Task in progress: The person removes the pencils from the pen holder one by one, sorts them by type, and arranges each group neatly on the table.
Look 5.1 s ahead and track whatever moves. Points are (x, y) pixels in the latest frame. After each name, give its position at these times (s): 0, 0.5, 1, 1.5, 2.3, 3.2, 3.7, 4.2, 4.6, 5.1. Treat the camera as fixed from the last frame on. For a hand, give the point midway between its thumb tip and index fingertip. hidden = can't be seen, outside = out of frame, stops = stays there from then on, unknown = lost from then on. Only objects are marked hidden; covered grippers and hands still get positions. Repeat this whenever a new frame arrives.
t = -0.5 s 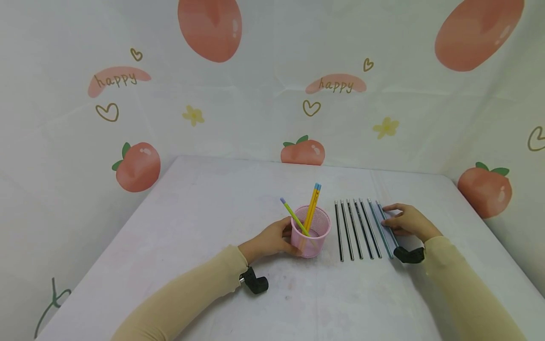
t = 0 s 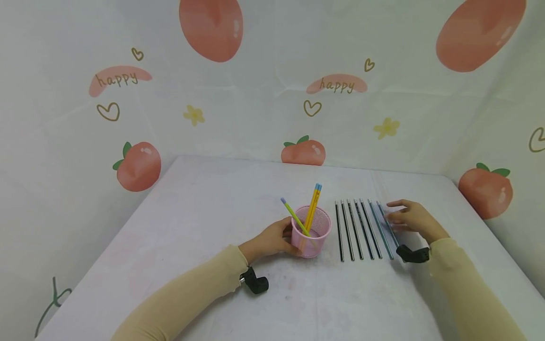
right hand: (386, 213) (363, 196) (338, 206) (320, 227) (312, 237) stops

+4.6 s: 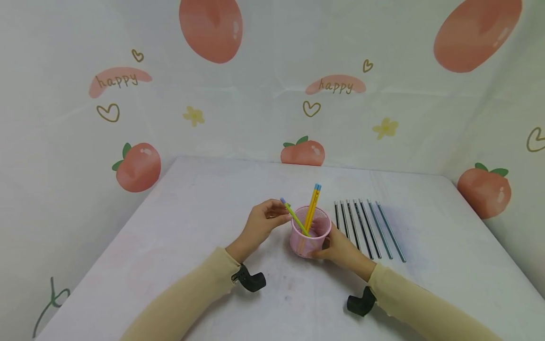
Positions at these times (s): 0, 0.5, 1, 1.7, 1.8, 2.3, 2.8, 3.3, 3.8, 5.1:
lime green pencil: (298, 223) (298, 222) (293, 206) (265, 195) (266, 208) (268, 232) stops
left hand: (288, 215) (290, 216) (282, 197) (263, 172) (265, 182) (270, 210) (271, 213) (271, 214) (271, 214) (297, 181)

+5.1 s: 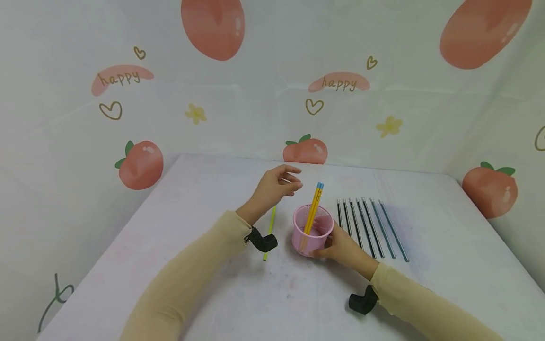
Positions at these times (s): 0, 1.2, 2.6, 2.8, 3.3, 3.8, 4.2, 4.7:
yellow pencil with blue eraser: (311, 215) (309, 214) (267, 200) (262, 214) (258, 231) stops
left hand: (300, 179) (311, 198) (267, 173) (264, 187) (261, 210) stops

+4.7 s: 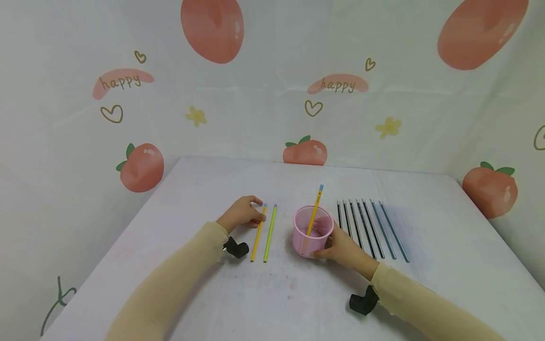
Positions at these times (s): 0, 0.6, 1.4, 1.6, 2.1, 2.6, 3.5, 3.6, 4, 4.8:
yellow pencil with blue eraser: (313, 218) (313, 218) (313, 218) (312, 217) (302, 189) (269, 180) (248, 232) stops
left hand: (261, 212) (287, 180) (317, 205) (316, 205) (300, 173) (265, 163) (252, 211) stops

